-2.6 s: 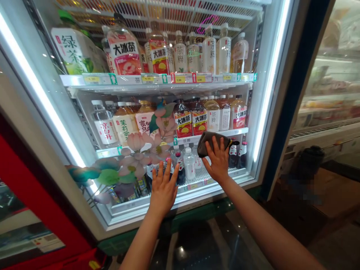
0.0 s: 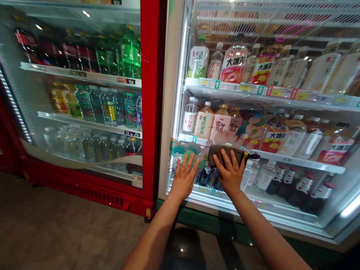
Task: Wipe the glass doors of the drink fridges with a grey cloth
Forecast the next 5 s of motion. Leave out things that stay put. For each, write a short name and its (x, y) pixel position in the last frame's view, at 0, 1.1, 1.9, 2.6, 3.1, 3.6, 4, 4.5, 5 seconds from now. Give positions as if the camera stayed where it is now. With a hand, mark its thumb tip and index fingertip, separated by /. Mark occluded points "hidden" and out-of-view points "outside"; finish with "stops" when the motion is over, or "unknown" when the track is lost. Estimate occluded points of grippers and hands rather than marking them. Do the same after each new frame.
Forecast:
grey cloth: (227, 157) (197, 142) (176, 137) (173, 125) (183, 123) (196, 136) (210, 133) (229, 148) (241, 151)
left hand: (191, 177)/(199, 160) (177, 175)/(176, 157) (164, 170)/(159, 150) (164, 164)/(160, 144) (164, 164)/(158, 144) (174, 166)/(169, 145) (182, 166)/(178, 146) (198, 171)/(198, 150) (205, 176)/(209, 154)
right hand: (218, 165)/(212, 154) (191, 154)/(180, 146) (171, 149)/(161, 143) (168, 137)/(158, 132) (179, 137)/(168, 128) (186, 148)/(179, 135) (198, 146)/(193, 133) (219, 155)/(215, 143) (230, 159)/(227, 146)

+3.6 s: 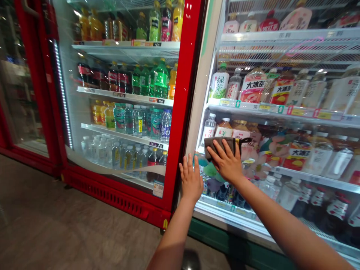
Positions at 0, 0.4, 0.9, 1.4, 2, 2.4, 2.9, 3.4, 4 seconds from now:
grey cloth: (222, 149) (235, 147) (254, 162) (267, 165) (265, 160) (282, 164) (305, 162) (348, 166) outside
left hand: (199, 176)/(196, 156) (206, 177)/(205, 157) (221, 182)/(222, 162) (227, 188)/(232, 167) (229, 188)/(233, 167) (242, 194)/(251, 175) (272, 192)/(288, 171) (280, 183)/(301, 172) (285, 186)/(304, 172)
right hand: (211, 159)/(206, 148) (223, 158)/(219, 146) (243, 168)/(240, 156) (254, 173)/(252, 160) (258, 170)/(252, 157) (275, 174)/(268, 161) (302, 170)/(300, 157) (340, 180)/(341, 163) outside

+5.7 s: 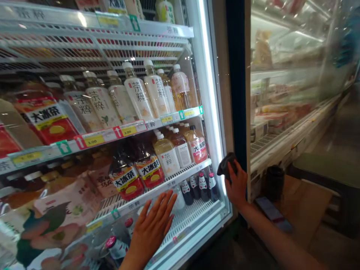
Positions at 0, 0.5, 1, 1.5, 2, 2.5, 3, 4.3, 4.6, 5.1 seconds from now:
grey cloth: (227, 165) (227, 146) (214, 150) (193, 164) (178, 186) (169, 193) (155, 195) (30, 251) (36, 221) outside
left hand: (172, 214)/(176, 197) (172, 216)/(172, 197) (172, 225)/(173, 200) (162, 224)/(173, 201) (115, 259)/(124, 231) (114, 262)/(124, 230) outside/(114, 243) outside outside outside
right hand: (227, 173)/(227, 157) (226, 162)/(229, 146) (214, 168)/(216, 149) (200, 177)/(193, 160) (185, 195)/(176, 178) (172, 203)/(162, 185) (158, 208)/(148, 188) (51, 265)/(13, 252) (47, 243)/(17, 219) outside

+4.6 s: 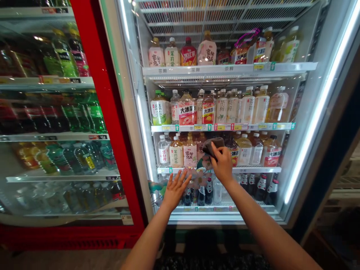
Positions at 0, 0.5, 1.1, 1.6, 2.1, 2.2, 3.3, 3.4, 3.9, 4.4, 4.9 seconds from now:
grey cloth: (213, 147) (190, 150) (165, 160) (152, 161) (151, 157) (151, 169) (161, 148) (167, 155) (183, 151) (193, 145) (202, 150)
left hand: (182, 188)/(191, 177) (178, 190)/(184, 177) (180, 191)/(185, 181) (155, 196)/(157, 181) (146, 190)/(140, 174) (144, 190)/(138, 175) (147, 183)/(142, 165) (149, 182)/(144, 164) (164, 175)/(159, 158) (178, 172)/(173, 155) (191, 169)/(183, 150)
right hand: (213, 157)/(211, 144) (192, 160)/(186, 147) (167, 164)/(157, 159) (156, 171)/(146, 168) (152, 168)/(141, 163) (151, 176)/(141, 172) (163, 160)/(150, 154) (167, 164)/(155, 157) (180, 160)/(171, 150) (192, 156)/(183, 145) (203, 160)/(192, 151)

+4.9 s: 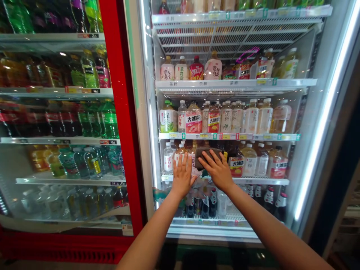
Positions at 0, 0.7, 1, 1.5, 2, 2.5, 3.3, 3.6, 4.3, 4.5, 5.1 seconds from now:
grey cloth: (209, 157) (238, 153) (236, 149) (259, 147) (274, 150) (288, 155) (321, 145) (326, 138) (309, 137) (325, 128) (282, 132)
left hand: (197, 176)/(191, 156) (204, 175)/(200, 155) (217, 174)/(217, 153) (229, 174)/(232, 154) (233, 179)/(237, 159) (233, 177)/(237, 158) (235, 173)/(237, 156) (234, 171)/(236, 155) (235, 172)/(237, 155) (235, 173)/(236, 156) (233, 175)/(235, 157)
right hand: (210, 167)/(199, 158) (236, 165)/(234, 150) (238, 164)/(232, 148) (259, 163)/(259, 145) (269, 163)/(276, 147) (284, 167)/(294, 151) (316, 160)/(326, 142) (322, 150)/(329, 135) (311, 147)/(313, 132) (319, 140)/(328, 124) (284, 145)/(281, 129)

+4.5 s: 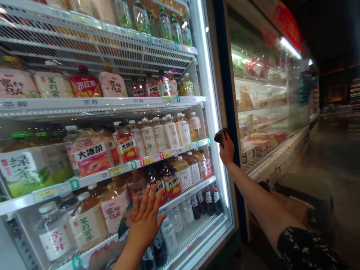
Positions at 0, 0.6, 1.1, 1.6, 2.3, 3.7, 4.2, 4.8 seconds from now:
grey cloth: (221, 137) (198, 147) (185, 156) (171, 164) (173, 160) (129, 174) (91, 191) (29, 236)
left hand: (168, 211)/(162, 191) (168, 214)/(163, 192) (169, 215)/(163, 192) (170, 217)/(164, 193) (151, 230)/(152, 206) (117, 256)/(119, 229) outside/(65, 252) outside/(73, 249)
right hand: (221, 146)/(221, 134) (203, 158)/(195, 146) (191, 167)/(181, 155) (173, 177)/(164, 165) (175, 170)/(165, 161) (135, 181)/(120, 176) (98, 203)/(77, 199) (26, 246)/outside

